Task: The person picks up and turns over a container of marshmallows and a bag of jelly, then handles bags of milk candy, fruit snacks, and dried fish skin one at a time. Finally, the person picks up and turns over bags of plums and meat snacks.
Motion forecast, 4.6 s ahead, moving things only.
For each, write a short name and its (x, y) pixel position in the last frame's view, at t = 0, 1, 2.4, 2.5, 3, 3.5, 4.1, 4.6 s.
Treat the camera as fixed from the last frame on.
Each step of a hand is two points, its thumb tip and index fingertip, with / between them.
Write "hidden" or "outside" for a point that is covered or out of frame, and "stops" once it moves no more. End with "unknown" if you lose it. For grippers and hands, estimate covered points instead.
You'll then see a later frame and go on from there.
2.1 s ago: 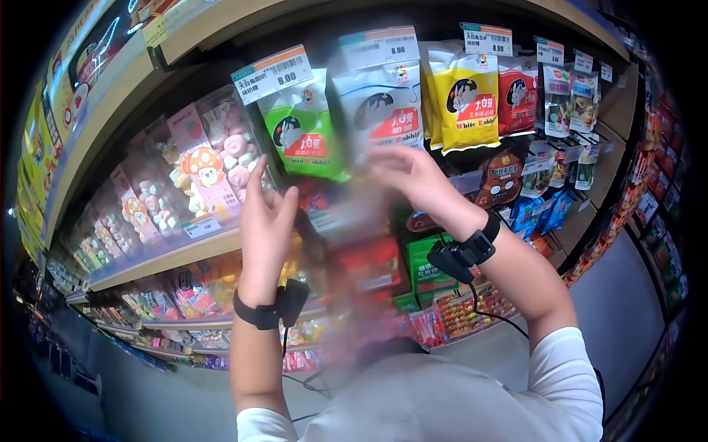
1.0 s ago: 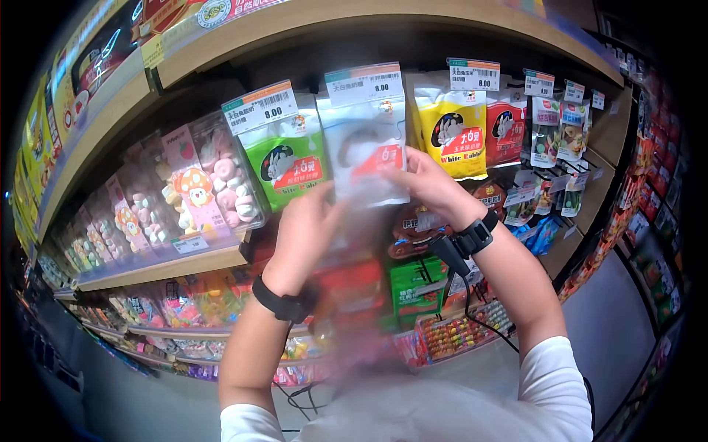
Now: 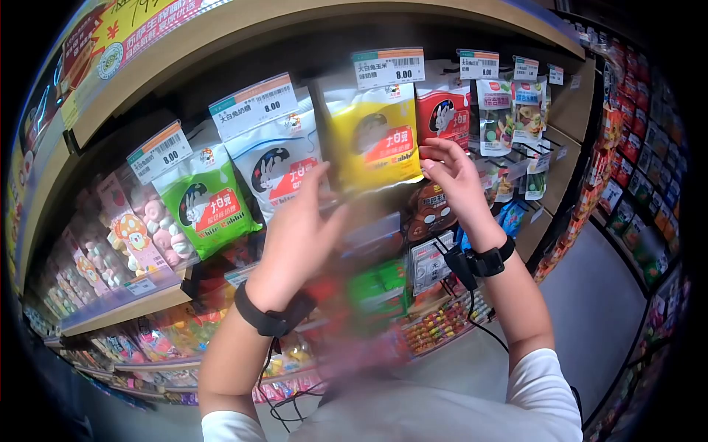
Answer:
yellow and blue cartoon candy bags: (273, 257) (273, 257) (265, 262) (266, 264) (272, 286) (268, 262) (275, 264) (273, 279)
left hand: (341, 211)/(328, 172) (335, 299)/(331, 287) (249, 275)/(234, 262) (248, 274)/(234, 262) (242, 294)/(243, 281) (220, 250)/(236, 241) (220, 242)/(241, 235) (215, 272)/(241, 265)
right hand: (427, 164)/(428, 141) (411, 230)/(413, 210) (286, 272)/(281, 260) (289, 266)/(283, 260) (303, 272)/(295, 267) (304, 235)/(301, 241) (300, 227)/(292, 232) (310, 233)/(292, 242)

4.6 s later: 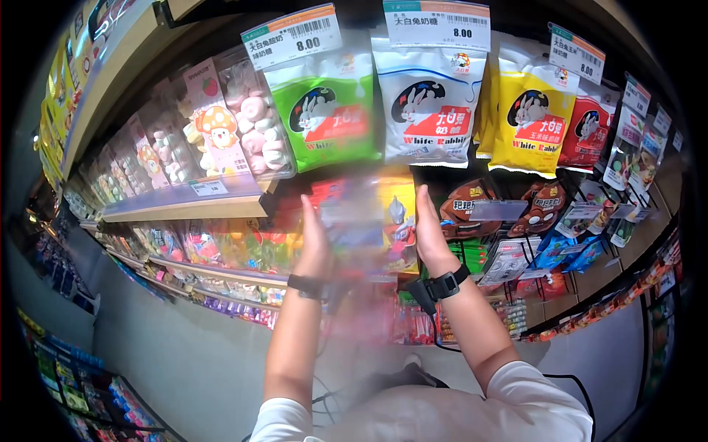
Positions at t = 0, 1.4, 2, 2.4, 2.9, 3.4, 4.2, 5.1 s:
left hand: (303, 194)/(334, 194) (298, 224)/(296, 200) (424, 264)/(431, 255) (467, 202)/(461, 178) (466, 191)/(466, 189) (470, 202)/(469, 194) (471, 255)/(474, 250) (553, 186)/(543, 165)
right hand: (424, 186)/(398, 188) (414, 230)/(422, 206) (507, 251)/(502, 244) (501, 194)/(503, 182) (497, 200)/(492, 193) (499, 211)/(496, 202) (556, 255)/(553, 247) (561, 186)/(556, 188)

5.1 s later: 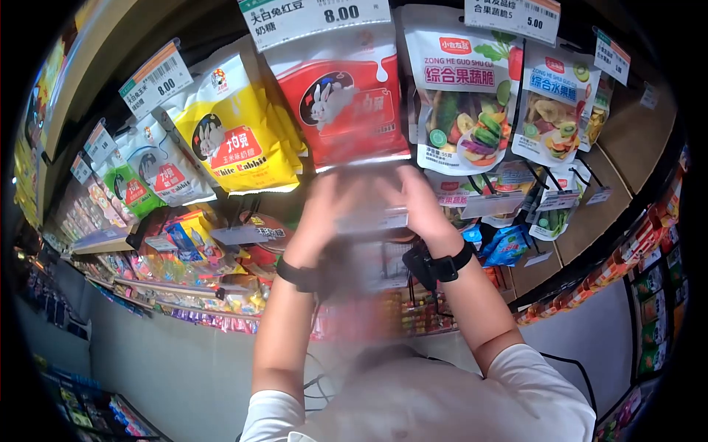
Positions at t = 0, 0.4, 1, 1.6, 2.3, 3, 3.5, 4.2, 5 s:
mixed vegetable chips pouch: (459, 199) (459, 199) (459, 199) (459, 199) (459, 199) (455, 204) (462, 214) (452, 212) (448, 185)
left hand: (359, 186)/(351, 162) (362, 188)/(361, 183) (361, 199)/(356, 180) (349, 300)/(353, 295) (435, 329)/(437, 325) (438, 272)/(438, 272) (440, 256)/(428, 245) (436, 251)/(427, 239) (453, 280)/(456, 277)
right hand: (378, 183)/(387, 183) (379, 189)/(377, 180) (381, 202)/(375, 182) (425, 274)/(422, 256) (498, 317)/(498, 306) (456, 227)/(464, 196) (474, 241)/(465, 227) (470, 249)/(465, 228) (507, 296)/(505, 284)

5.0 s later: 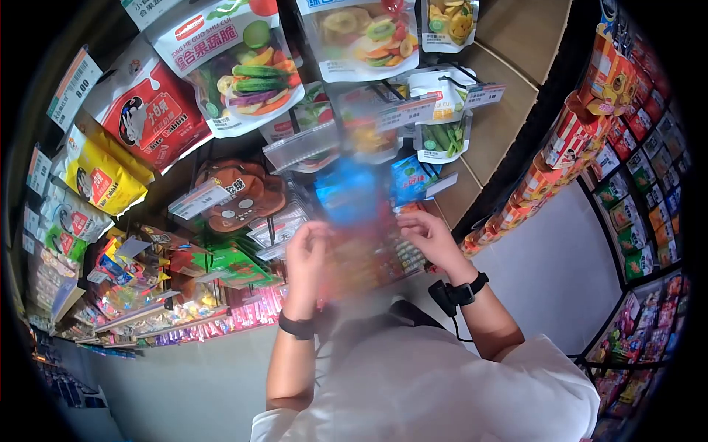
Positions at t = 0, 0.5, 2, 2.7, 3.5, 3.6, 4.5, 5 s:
blue candy bag: (348, 193) (348, 193) (348, 193) (348, 193) (348, 193) (348, 193) (352, 212) (353, 214)
left hand: (323, 231)/(327, 228) (345, 225)/(349, 221) (353, 132)/(338, 113) (393, 171)/(393, 172) (373, 242)/(373, 258) (358, 247)/(357, 253) (354, 242)/(352, 235) (354, 247)/(350, 238)
right hand: (404, 234)/(400, 221) (414, 222)/(409, 212) (417, 144)/(416, 106) (461, 167)/(459, 144) (425, 225)/(419, 225) (409, 238)/(404, 236) (367, 238)/(363, 226) (365, 240)/(361, 232)

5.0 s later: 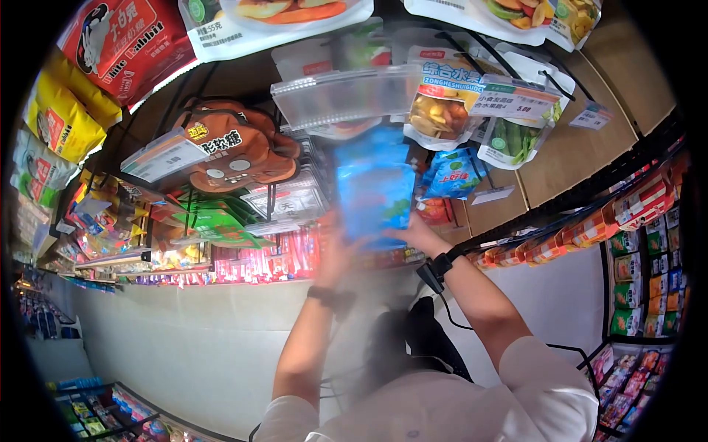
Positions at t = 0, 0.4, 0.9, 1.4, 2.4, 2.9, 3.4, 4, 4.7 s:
blue candy bag: (376, 199) (375, 181) (373, 166) (375, 183) (374, 168) (371, 173) (386, 182) (386, 182) hidden
left hand: (367, 237)/(366, 225) (361, 219)/(351, 201) (358, 173)/(344, 152) (355, 184)/(347, 167) (366, 170)/(346, 148) (354, 187)/(334, 157) (355, 281)/(358, 259) (400, 308)/(410, 283) unknown
right hand: (383, 233)/(381, 221) (389, 213)/(397, 191) (388, 173)/(386, 157) (390, 184)/(385, 168) (385, 164)/(400, 128) (393, 188)/(414, 146) (477, 261)/(474, 243) (545, 263)/(535, 248) unknown

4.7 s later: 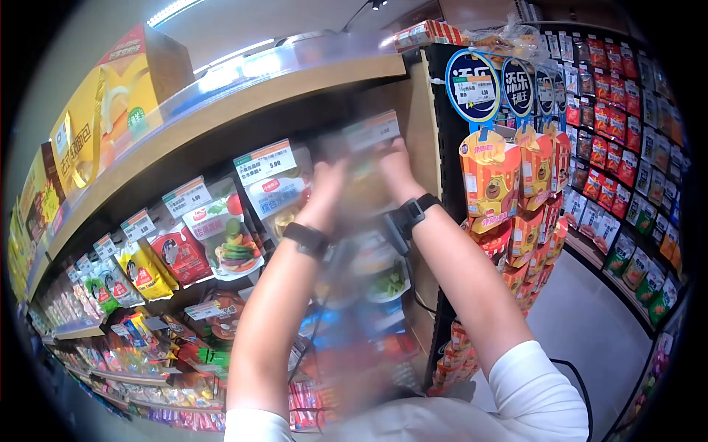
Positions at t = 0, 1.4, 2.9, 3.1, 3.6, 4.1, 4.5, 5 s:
left hand: (349, 162)/(327, 161) (354, 168)/(340, 163) (367, 222)/(345, 205) (362, 237)/(343, 217) (350, 265)/(336, 237) (330, 344)/(336, 353) (310, 418)/(308, 427) outside
right hand: (377, 145)/(381, 132) (392, 137)/(371, 148) (386, 217)/(397, 198) (388, 224)/(398, 208) (394, 254)/(411, 226) (423, 352)/(421, 353) (455, 418)/(457, 422) (471, 429)/(471, 430)

